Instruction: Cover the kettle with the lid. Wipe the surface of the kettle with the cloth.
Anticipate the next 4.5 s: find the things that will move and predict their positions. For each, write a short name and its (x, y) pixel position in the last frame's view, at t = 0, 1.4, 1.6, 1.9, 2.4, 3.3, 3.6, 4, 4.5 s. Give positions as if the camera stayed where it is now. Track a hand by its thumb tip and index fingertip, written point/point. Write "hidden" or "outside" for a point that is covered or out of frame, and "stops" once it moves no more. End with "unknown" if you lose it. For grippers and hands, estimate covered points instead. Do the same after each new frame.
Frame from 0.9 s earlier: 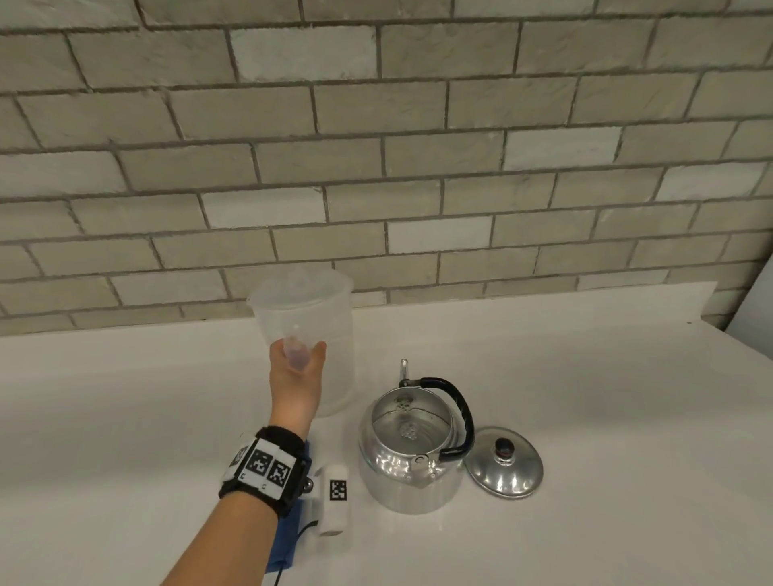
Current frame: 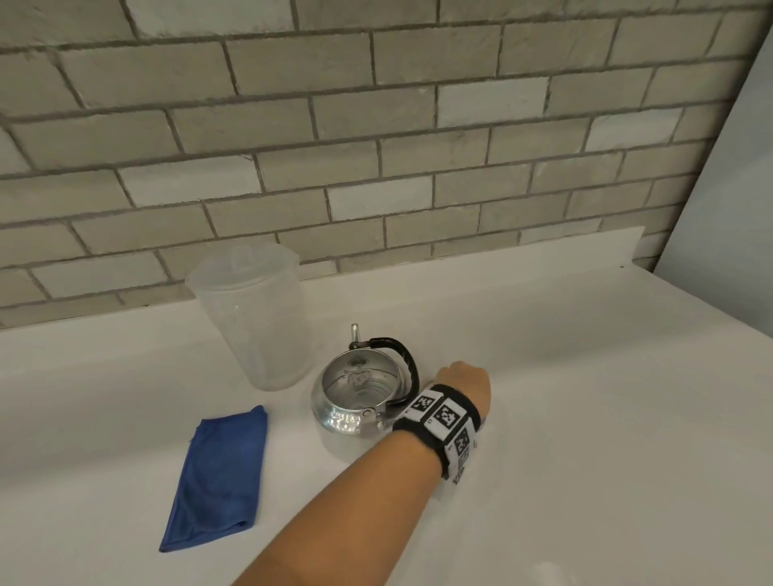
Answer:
metal kettle lid with black knob: hidden hidden hidden hidden (361, 377) (361, 377) (349, 378) (315, 403) (349, 388)
silver kettle with black handle: (361, 405) (361, 405) (361, 405) (361, 405) (361, 405) (362, 415) (350, 416) (322, 435) (345, 425)
blue cloth: (220, 477) (220, 477) (220, 477) (220, 477) (279, 440) (325, 411) (313, 410) (287, 437) (316, 423)

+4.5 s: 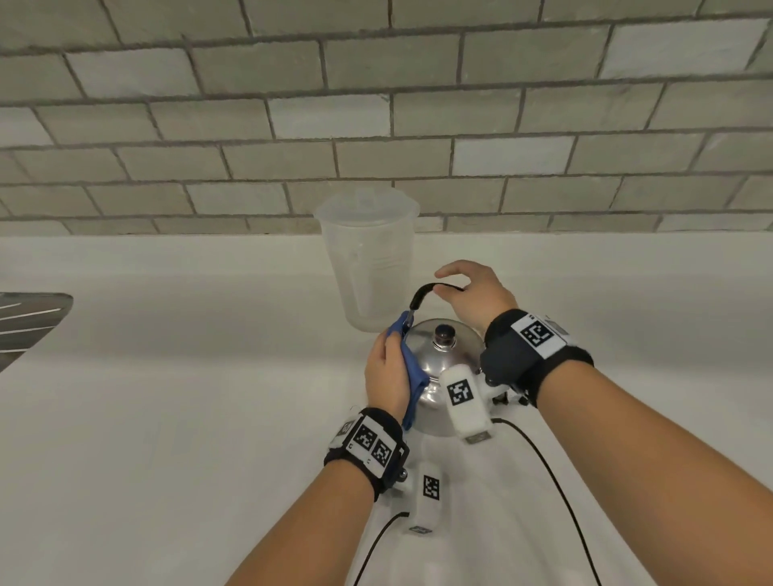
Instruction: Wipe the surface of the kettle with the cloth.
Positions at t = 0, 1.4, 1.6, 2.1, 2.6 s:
metal kettle lid with black knob: (444, 344) (443, 327) stops
silver kettle with black handle: (442, 377) (446, 360) (446, 360) (449, 349) (448, 350)
blue cloth: (412, 369) (404, 368) (401, 366) (412, 367) (402, 340)
left hand: (393, 335)/(406, 335) (390, 336)/(400, 321) (384, 335)/(399, 329) (381, 339)/(375, 330) (419, 349)/(402, 324)
right hand: (434, 284)/(432, 277) (441, 334)/(440, 297) (429, 336)/(447, 295) (414, 299)/(456, 275) (416, 289)/(445, 284)

